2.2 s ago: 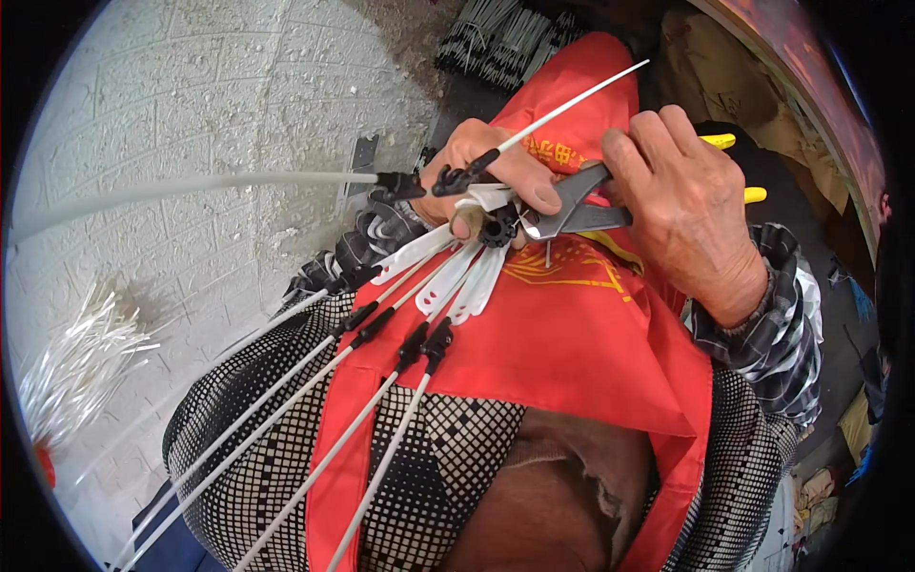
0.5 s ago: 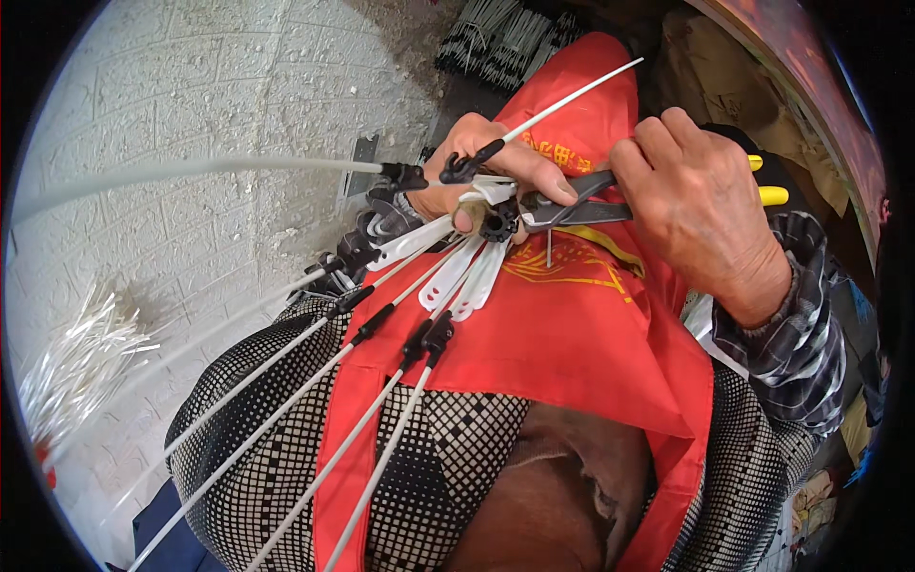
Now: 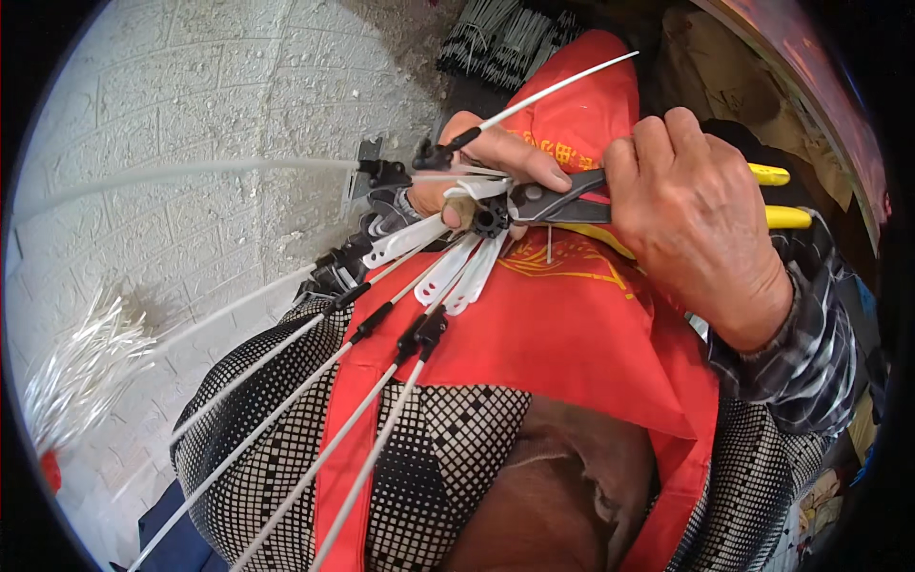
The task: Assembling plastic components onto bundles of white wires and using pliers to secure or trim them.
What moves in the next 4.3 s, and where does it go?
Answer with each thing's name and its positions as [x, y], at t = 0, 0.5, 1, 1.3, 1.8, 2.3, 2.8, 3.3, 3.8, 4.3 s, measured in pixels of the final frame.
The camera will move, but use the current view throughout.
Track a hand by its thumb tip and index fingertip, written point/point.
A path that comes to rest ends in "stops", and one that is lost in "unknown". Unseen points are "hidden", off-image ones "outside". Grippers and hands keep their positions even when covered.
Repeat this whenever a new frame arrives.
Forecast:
yellow-handled pliers: [636, 199] [644, 194] [653, 183] [654, 155] hidden hidden hidden hidden hidden hidden
white umbrella rib assembly with black hub: [446, 240] [390, 214] [396, 207] [396, 167] [420, 123] [445, 99] outside outside outside outside
left hand: [429, 234]/[550, 182] [404, 191]/[532, 144] [403, 192]/[534, 132] [398, 164]/[517, 89] [406, 107]/[544, 65] [421, 60]/[542, 4] [460, 2]/[511, 5] [478, 2]/[518, 6] outside outside
right hand: [644, 183]/[650, 174] [632, 178]/[643, 183] [638, 164]/[649, 169] [622, 137]/[636, 127] unknown

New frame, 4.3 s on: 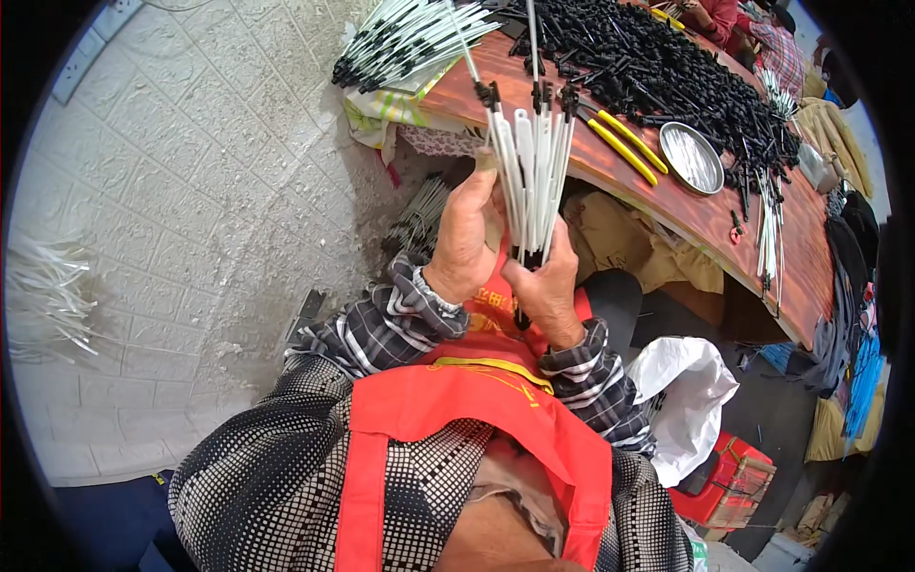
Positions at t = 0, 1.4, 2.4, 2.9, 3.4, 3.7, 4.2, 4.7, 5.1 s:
white umbrella rib assembly with black hub: [526, 169] [607, 203] [460, 181] [342, 72] [408, 24] [394, 36] [386, 36] stops
left hand: [493, 161]/[524, 155] [470, 127]/[486, 48] [496, 208]/[495, 191] [363, 49]/[364, 42] [447, 20]/[433, 7] [474, 27]/[430, 11] [439, 16]/[434, 11] [470, 25]/[448, 3] [469, 41]/[440, 14]
right hand: [513, 250]/[546, 197] [605, 276]/[618, 233] [477, 248]/[490, 206] [526, 290]/[527, 253] [550, 336]/[553, 327] [558, 332]/[558, 320] [569, 328]/[569, 316] [569, 301]/[569, 287] [565, 302]/[565, 287]

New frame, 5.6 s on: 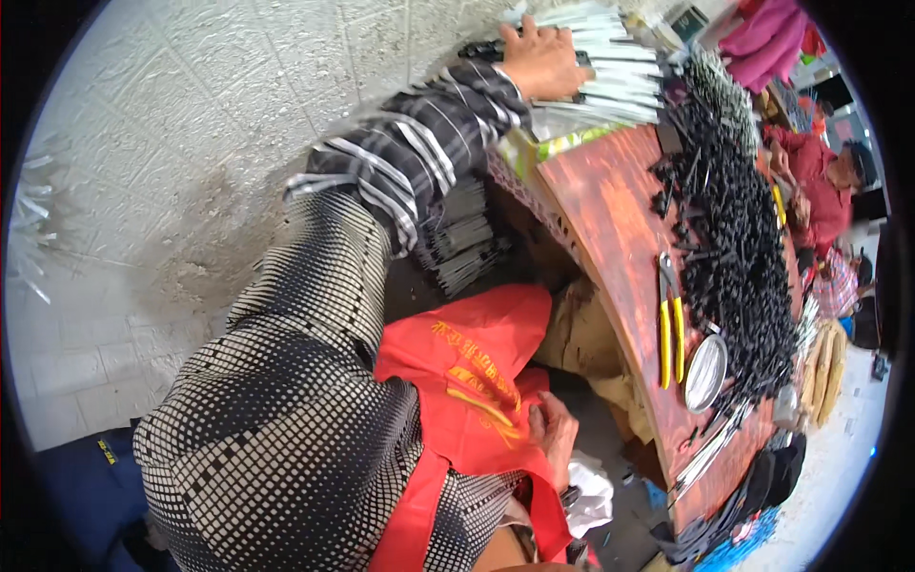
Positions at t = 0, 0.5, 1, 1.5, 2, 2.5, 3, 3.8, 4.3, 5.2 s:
left hand: [585, 70]/[560, 32] [510, 291]/[509, 290] [573, 417]/[576, 416] [557, 527]/[537, 511] [615, 480]/[562, 472] [636, 444]/[583, 441] [520, 504]/[526, 461] [481, 530]/[489, 477] [516, 534]/[509, 479] [555, 471]/[544, 434]
right hand: [538, 408]/[542, 395] [533, 428]/[531, 426] [546, 532]/[553, 512] [523, 558]/[527, 537] [542, 554]/[549, 530] [588, 535]/[604, 496] [542, 526]/[547, 509] [537, 552]/[560, 511] [556, 560]/[566, 514] [558, 522]/[570, 482]

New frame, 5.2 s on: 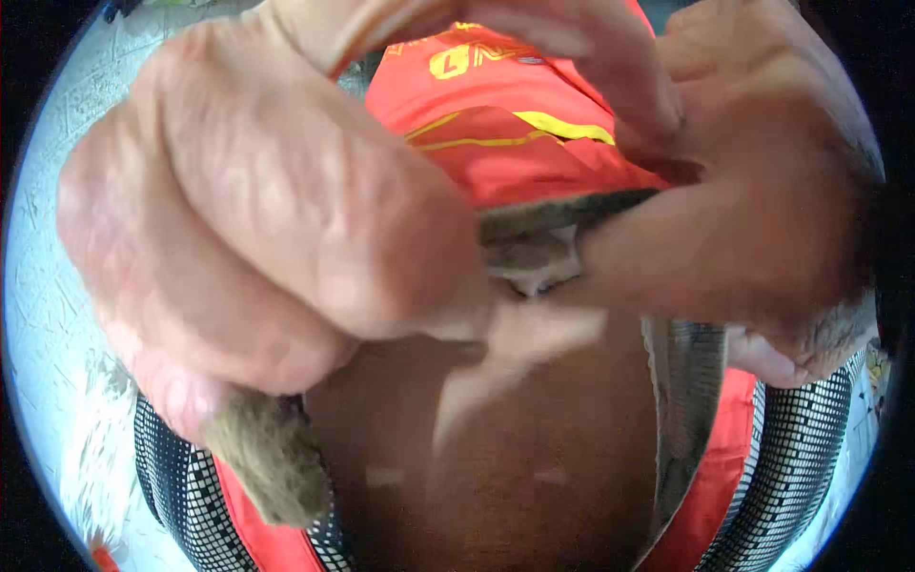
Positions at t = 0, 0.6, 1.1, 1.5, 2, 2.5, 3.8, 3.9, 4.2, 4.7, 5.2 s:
left hand: [450, 325]/[439, 202] [346, 361]/[361, 256] [335, 344]/[361, 250] [298, 301]/[333, 221] [275, 362]/[295, 314] [225, 369]/[238, 342] [176, 361]/[197, 350] [181, 371]/[206, 354] [224, 374]/[243, 347] [407, 152]/[449, 140] [487, 232]/[556, 230]
right hand: [673, 388]/[678, 249] [587, 450]/[603, 324] [596, 429]/[610, 305] [586, 403]/[608, 283] [451, 403]/[460, 340] [368, 398]/[363, 355] [345, 428]/[319, 394] [351, 427]/[320, 394] [378, 426]/[323, 401] [763, 323]/[762, 185] [675, 188]/[668, 148]

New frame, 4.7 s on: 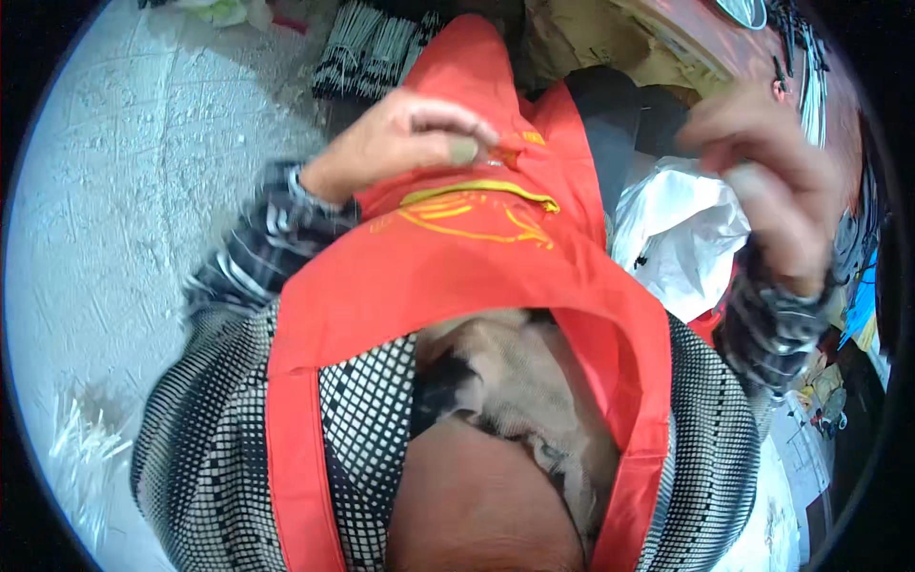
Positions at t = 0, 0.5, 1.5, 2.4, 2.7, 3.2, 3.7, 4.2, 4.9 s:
left hand: [452, 164]/[478, 157] [543, 198]/[576, 205] [525, 272]/[613, 260] [546, 58]/[567, 68] [545, 60]/[563, 70] [551, 35]/[567, 42] unknown
right hand: [725, 199]/[697, 134] [642, 169]/[632, 142] [692, 69]/[689, 66] [811, 77]/[810, 83] [815, 81]/[810, 87] unknown

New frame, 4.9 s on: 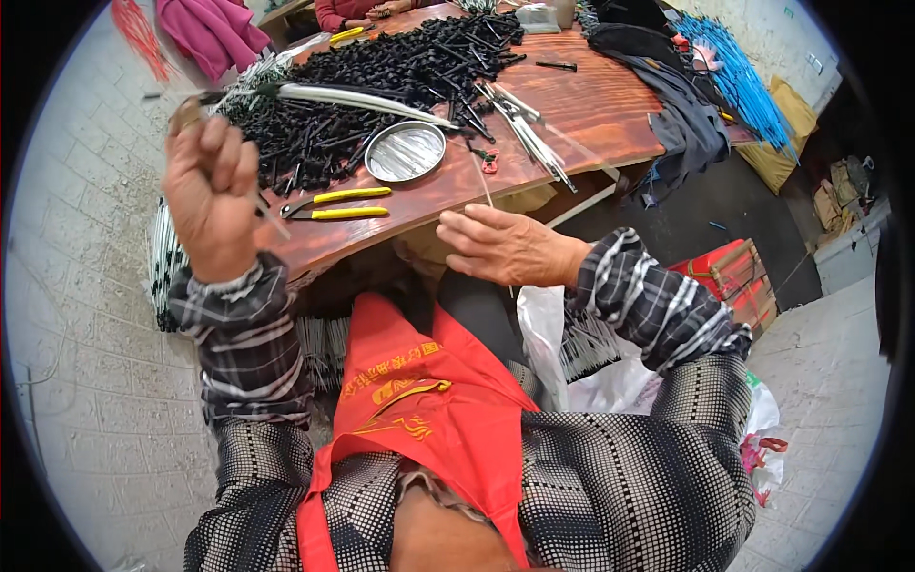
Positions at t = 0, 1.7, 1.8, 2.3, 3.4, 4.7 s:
small bunch of white hinged ribs: [286, 97] [310, 225] [315, 233] [297, 237] [228, 317] [309, 227]
folded white rib with black joints: [532, 139] [532, 139] [532, 139] [532, 139] [532, 139] [404, 128]
left hand: [186, 119]/[191, 102] [302, 182]/[301, 177] [310, 184]/[299, 184] [285, 177]/[273, 165] [160, 344]/[161, 301] [295, 170]/[307, 154]
right hand: [485, 263]/[464, 254] [419, 238]/[421, 232] [398, 260]/[401, 252] [378, 268]/[363, 252] [555, 129]/[566, 137] [490, 208]/[479, 181]

